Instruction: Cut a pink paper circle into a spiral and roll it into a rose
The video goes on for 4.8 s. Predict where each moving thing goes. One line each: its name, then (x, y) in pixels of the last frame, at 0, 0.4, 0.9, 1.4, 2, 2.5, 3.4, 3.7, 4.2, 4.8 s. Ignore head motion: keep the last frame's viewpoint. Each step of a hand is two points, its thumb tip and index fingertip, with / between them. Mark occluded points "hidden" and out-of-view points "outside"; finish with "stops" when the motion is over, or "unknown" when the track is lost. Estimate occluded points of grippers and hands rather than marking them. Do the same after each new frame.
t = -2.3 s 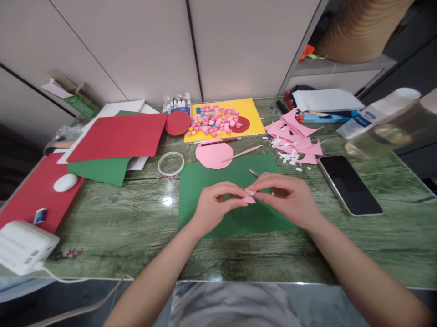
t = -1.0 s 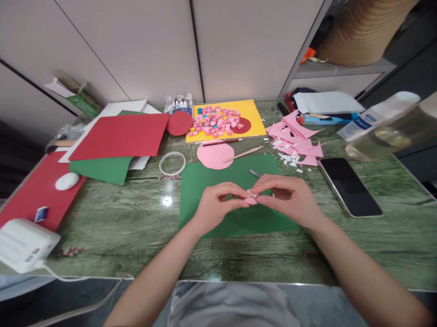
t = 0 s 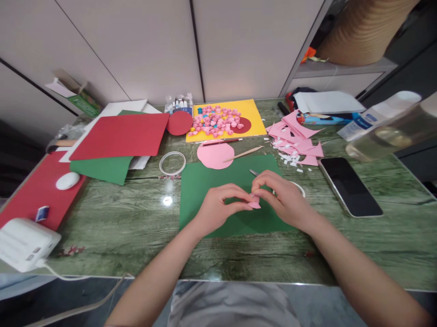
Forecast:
small rolled pink paper rose: (255, 203) (255, 199) (249, 196) stops
left hand: (255, 209)/(258, 205) (255, 206)/(258, 204) (246, 200)/(252, 193) (245, 199)/(250, 194) (245, 202)/(253, 195) (242, 197)/(249, 193) (244, 191)/(244, 189) (244, 192)/(245, 190) stops
right hand: (255, 189)/(256, 197) (300, 154)/(301, 145) (257, 197)/(250, 195) (252, 197)/(255, 196) (255, 196)/(258, 195) (251, 195)/(256, 195) unknown

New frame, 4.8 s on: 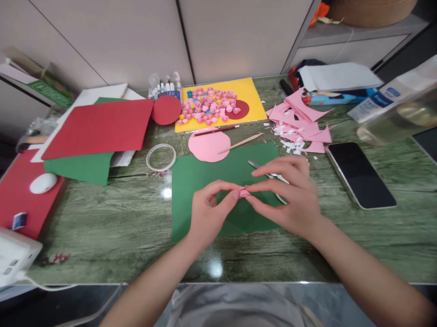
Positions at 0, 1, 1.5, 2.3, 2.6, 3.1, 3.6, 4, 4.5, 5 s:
small rolled pink paper rose: (244, 193) (242, 186) (236, 183) (224, 181) (227, 180) (227, 179) (229, 181) (233, 183) stops
pointed wooden stick: (242, 143) (242, 143) (242, 143) (236, 135) (363, 180) (295, 209) (279, 216) (274, 229) (269, 224) (278, 227)
left hand: (240, 190)/(243, 191) (244, 190)/(243, 189) (237, 187)/(233, 179) (223, 180)/(222, 176) (228, 182)/(224, 176) (229, 181)/(220, 173) (231, 183)/(222, 175) (235, 186)/(227, 180) stops
right hand: (247, 191)/(252, 193) (244, 188)/(247, 190) (239, 185)/(244, 187) (245, 141)/(237, 140) (319, 183)/(340, 177) (270, 207)/(264, 210) (261, 211)/(251, 218) (248, 214)/(253, 223) (245, 203)/(242, 208) (239, 201)/(243, 197)

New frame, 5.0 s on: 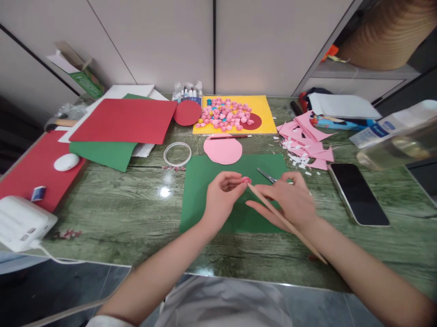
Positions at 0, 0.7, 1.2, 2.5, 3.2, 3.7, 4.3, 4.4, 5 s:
pointed wooden stick: (286, 223) (322, 228) (286, 200) (290, 194) (286, 195) stops
right hand: (252, 199)/(257, 194) (274, 194)/(283, 200) (251, 190)/(262, 184) (261, 181)/(267, 177) (258, 183)/(263, 178) stops

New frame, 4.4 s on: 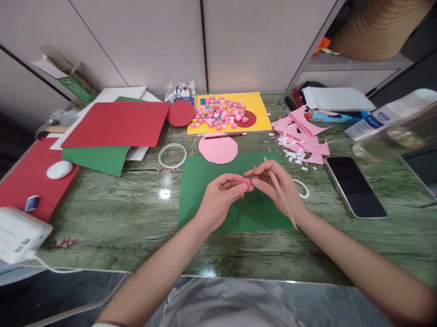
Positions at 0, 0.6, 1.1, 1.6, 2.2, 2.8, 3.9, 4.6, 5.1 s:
pointed wooden stick: (281, 193) (280, 193) (280, 193) (279, 192) (281, 193) (274, 197) (270, 193) (273, 196) (272, 193)
right hand: (252, 181)/(258, 175) (252, 181)/(257, 177) (252, 181)/(258, 176) (251, 181)/(256, 177) (253, 180)/(258, 176) (247, 190)/(252, 182) (253, 183)/(252, 180) (253, 183)/(255, 180) (248, 183)/(256, 176)

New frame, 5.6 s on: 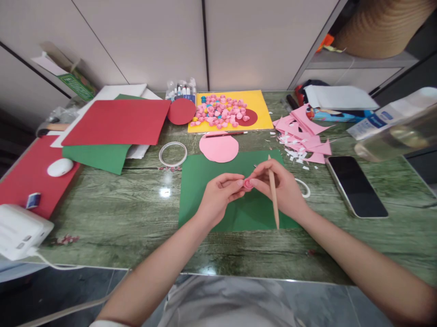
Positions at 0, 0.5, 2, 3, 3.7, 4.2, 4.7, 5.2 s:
pointed wooden stick: (274, 192) (268, 193) (267, 194) (260, 196) (252, 191) (258, 189) (261, 194) (256, 197)
left hand: (246, 181)/(244, 179) (245, 180)/(243, 179) (247, 182)/(239, 176) (242, 182)/(237, 175) (240, 180)/(235, 174) (244, 180)/(244, 177) (244, 181)/(244, 177) (243, 183)/(236, 175)
right hand: (249, 182)/(256, 175) (247, 184)/(254, 178) (244, 184)/(248, 178) (245, 180)/(250, 181) (244, 179)/(248, 178) (245, 177)/(252, 175) (245, 180)/(257, 182) (247, 181)/(255, 188)

